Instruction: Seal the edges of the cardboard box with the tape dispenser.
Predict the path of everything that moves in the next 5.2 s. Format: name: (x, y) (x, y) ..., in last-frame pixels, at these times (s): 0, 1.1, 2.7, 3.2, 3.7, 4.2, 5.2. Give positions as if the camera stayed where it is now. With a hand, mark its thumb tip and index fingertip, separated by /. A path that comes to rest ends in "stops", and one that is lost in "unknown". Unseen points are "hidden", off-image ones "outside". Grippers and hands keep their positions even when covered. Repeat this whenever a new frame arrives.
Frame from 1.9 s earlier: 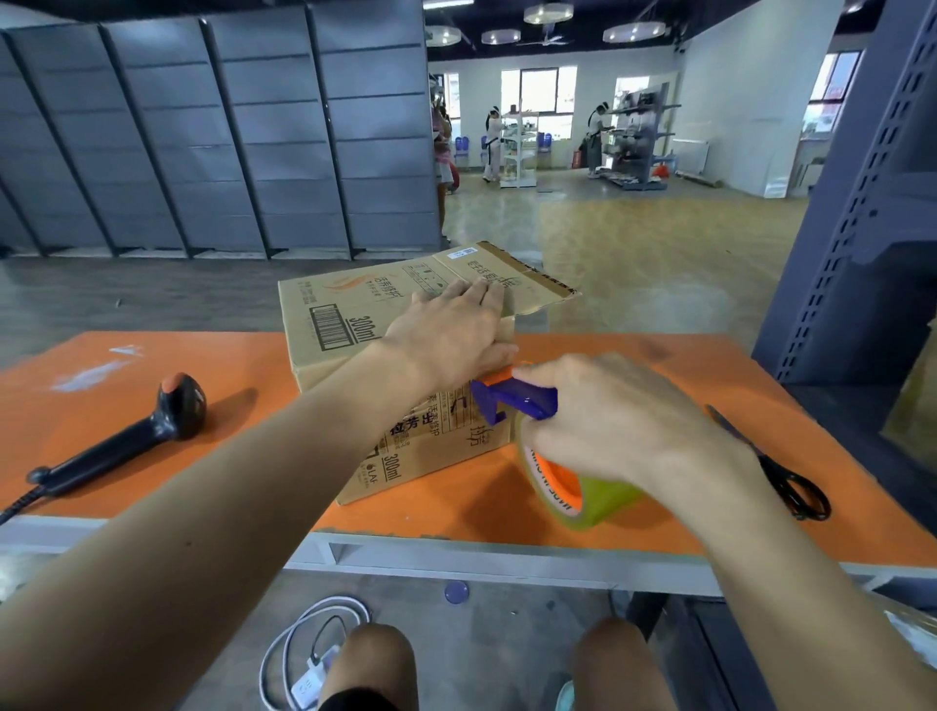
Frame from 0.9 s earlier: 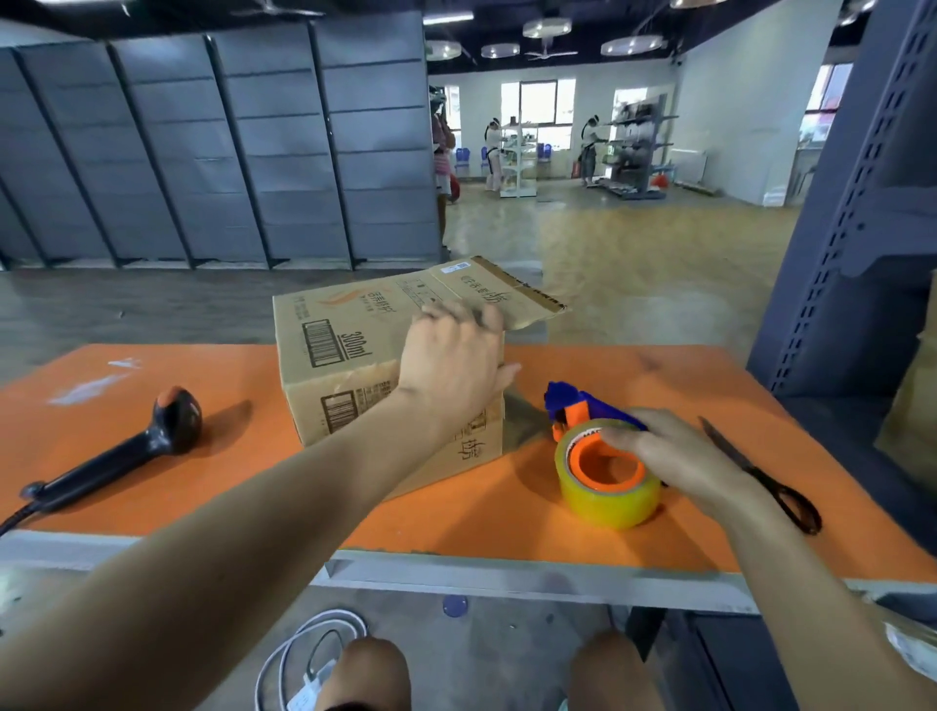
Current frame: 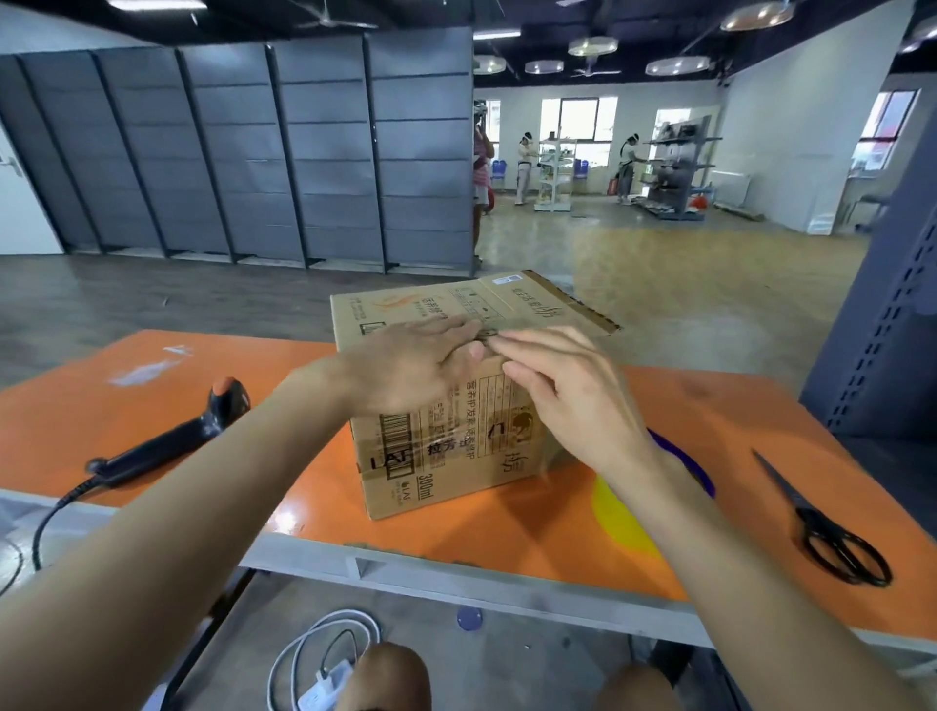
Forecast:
blue and orange tape dispenser with tape roll: (644, 501) (644, 501) (620, 447) (574, 396) (559, 380) (532, 393) (529, 419)
left hand: (485, 349)/(480, 313) (456, 365)/(466, 322) (474, 353)/(445, 302) (498, 284)/(495, 335) (497, 335)/(516, 309) (470, 307)/(499, 302) (507, 309)/(516, 288)
right hand: (512, 364)/(495, 340) (482, 348)/(478, 334) (626, 455)/(595, 372) (584, 418)/(575, 319) (575, 407)/(583, 291) (541, 423)/(530, 309) (508, 463)/(545, 360)

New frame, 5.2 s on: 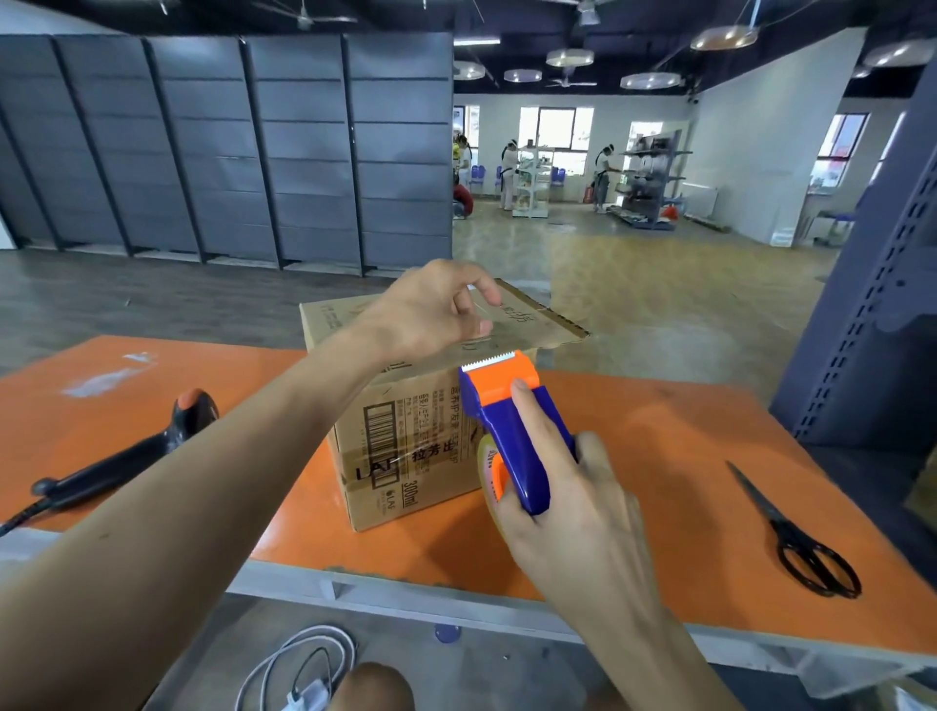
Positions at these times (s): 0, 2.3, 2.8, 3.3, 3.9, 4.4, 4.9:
blue and orange tape dispenser with tape roll: (512, 437) (538, 477) (546, 495) (557, 519) (527, 473) (498, 473) (519, 478)
left hand: (491, 324)/(500, 303) (502, 363)/(506, 327) (493, 385)/(504, 320) (468, 323)/(478, 328) (478, 393)/(481, 415) (459, 365)/(464, 379) (452, 320)/(453, 336)
right hand: (491, 484)/(530, 379) (508, 455)/(490, 377) unknown

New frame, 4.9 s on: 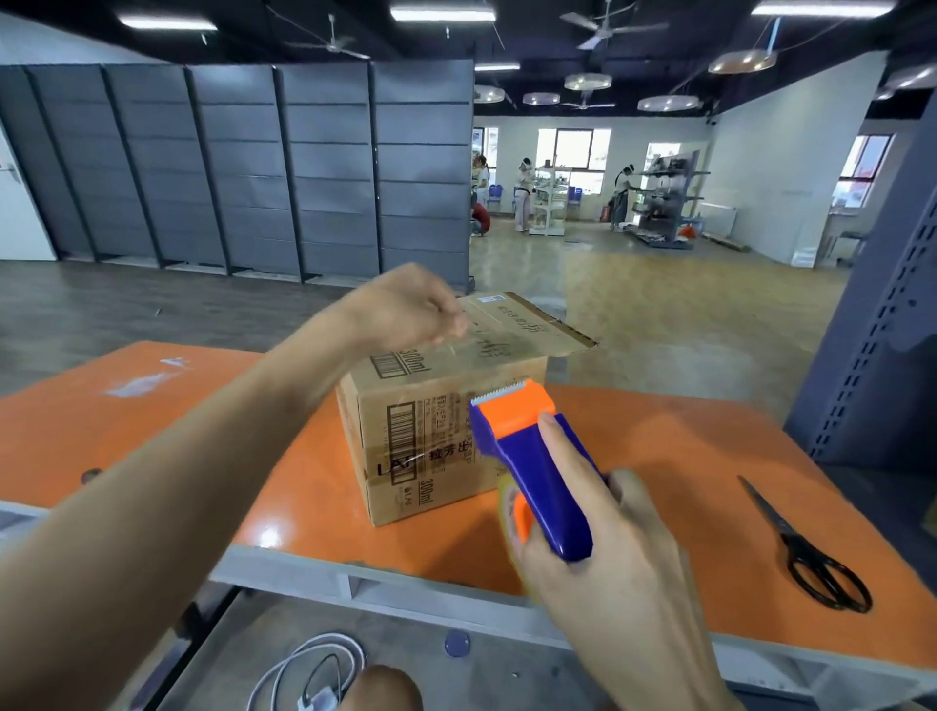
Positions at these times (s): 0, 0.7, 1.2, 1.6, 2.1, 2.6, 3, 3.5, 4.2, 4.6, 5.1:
blue and orange tape dispenser with tape roll: (533, 476) (494, 469) (492, 471) (490, 476) (487, 475) (500, 472) (504, 481) (503, 480) (509, 497) (502, 494) (500, 491)
left hand: (472, 331)/(472, 345) (474, 337)/(452, 338) (472, 347)/(444, 347) (470, 350)/(441, 269) (463, 378)/(476, 363) (477, 362)/(474, 340) (482, 369)/(466, 327) (490, 377)/(467, 329) (489, 379)/(470, 327) (484, 365)/(468, 327) (486, 375)/(466, 327)
right hand: (507, 526)/(548, 406) (482, 500)/(516, 393) (480, 518)/(513, 410) (481, 515)/(504, 411) (472, 501)/(504, 407) (488, 490)/(517, 396) (499, 495)/(518, 397) (492, 472)/(491, 388) (495, 499)/(506, 402) (489, 490)/(501, 403) (487, 488)/(499, 403)

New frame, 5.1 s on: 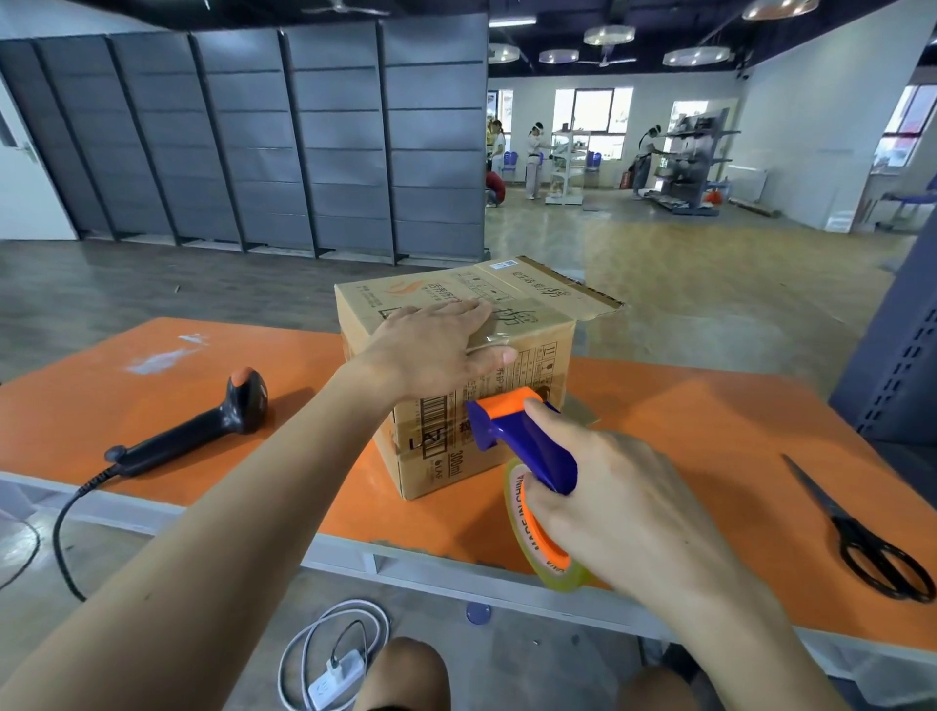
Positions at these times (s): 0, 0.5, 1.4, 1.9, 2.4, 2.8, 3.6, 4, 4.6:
blue and orange tape dispenser with tape roll: (533, 472) (538, 481) (536, 472) (597, 493) (610, 479) (605, 481) (574, 446) (538, 444) (505, 454)
left hand: (514, 348)/(490, 297) (519, 357)/(492, 297) (514, 354)/(493, 295) (506, 378)/(492, 307) (509, 378)/(492, 308) (479, 405)/(487, 292) (511, 376)/(524, 394) (481, 343)/(483, 361) (454, 321)/(447, 344)
right hand: (520, 469)/(531, 378) (523, 488)/(549, 387) (517, 450)/(512, 391) (574, 470)/(570, 415) (610, 502)/(614, 409) (606, 519)/(617, 418) (576, 501)/(599, 393) (540, 510)/(559, 387) (493, 529)/(515, 422)

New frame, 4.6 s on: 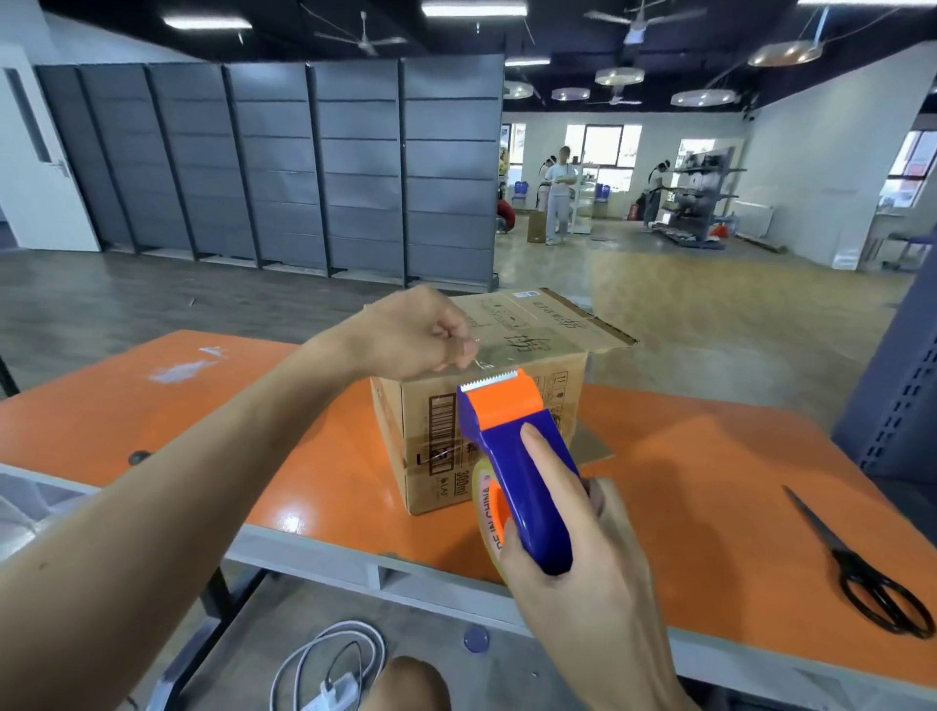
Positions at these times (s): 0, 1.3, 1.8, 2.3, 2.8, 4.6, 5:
blue and orange tape dispenser with tape roll: (515, 472) (491, 480) (483, 470) (500, 495) (491, 499) hidden hidden
left hand: (469, 345)/(462, 367) (474, 353)/(452, 269) (478, 382)/(485, 341) (479, 379)/(483, 344) (473, 347)/(486, 344) (444, 436)/(481, 332) (445, 396)/(461, 341)
right hand: (501, 544)/(526, 442) (462, 536)/(501, 436) (451, 519)/(496, 425) (466, 551)/(511, 446) (471, 509)/(490, 426) unknown

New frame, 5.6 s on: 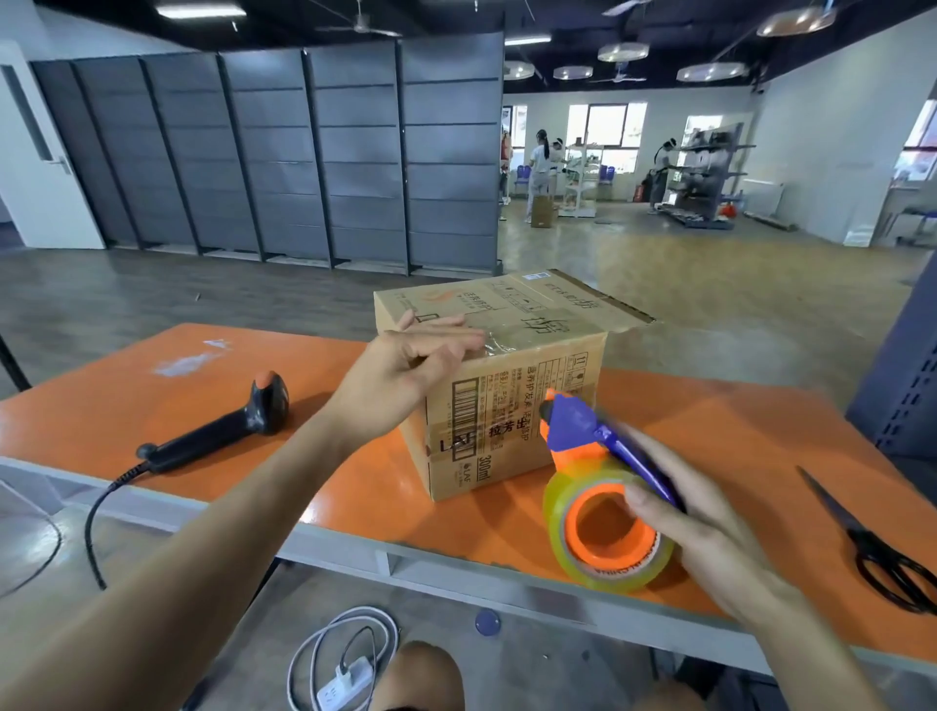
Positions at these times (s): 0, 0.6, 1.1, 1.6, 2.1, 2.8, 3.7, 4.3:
blue and orange tape dispenser with tape roll: (606, 495) (568, 445) (522, 437) (510, 448) (486, 433) (471, 450) (487, 477) (484, 492)
left hand: (461, 348)/(483, 343) (490, 392)/(505, 396) (463, 338)/(487, 348) (483, 318)/(459, 326) (468, 306)/(449, 310) (423, 309)/(440, 306) (473, 360)/(475, 333) (478, 388)/(476, 329)
right hand: (605, 478)/(593, 419) (572, 480)/(592, 384) (524, 492)/(529, 382) (493, 496)/(510, 391) (461, 481)/(495, 373) (443, 505)/(489, 400) (459, 533)/(500, 419) (465, 496)/(481, 404)

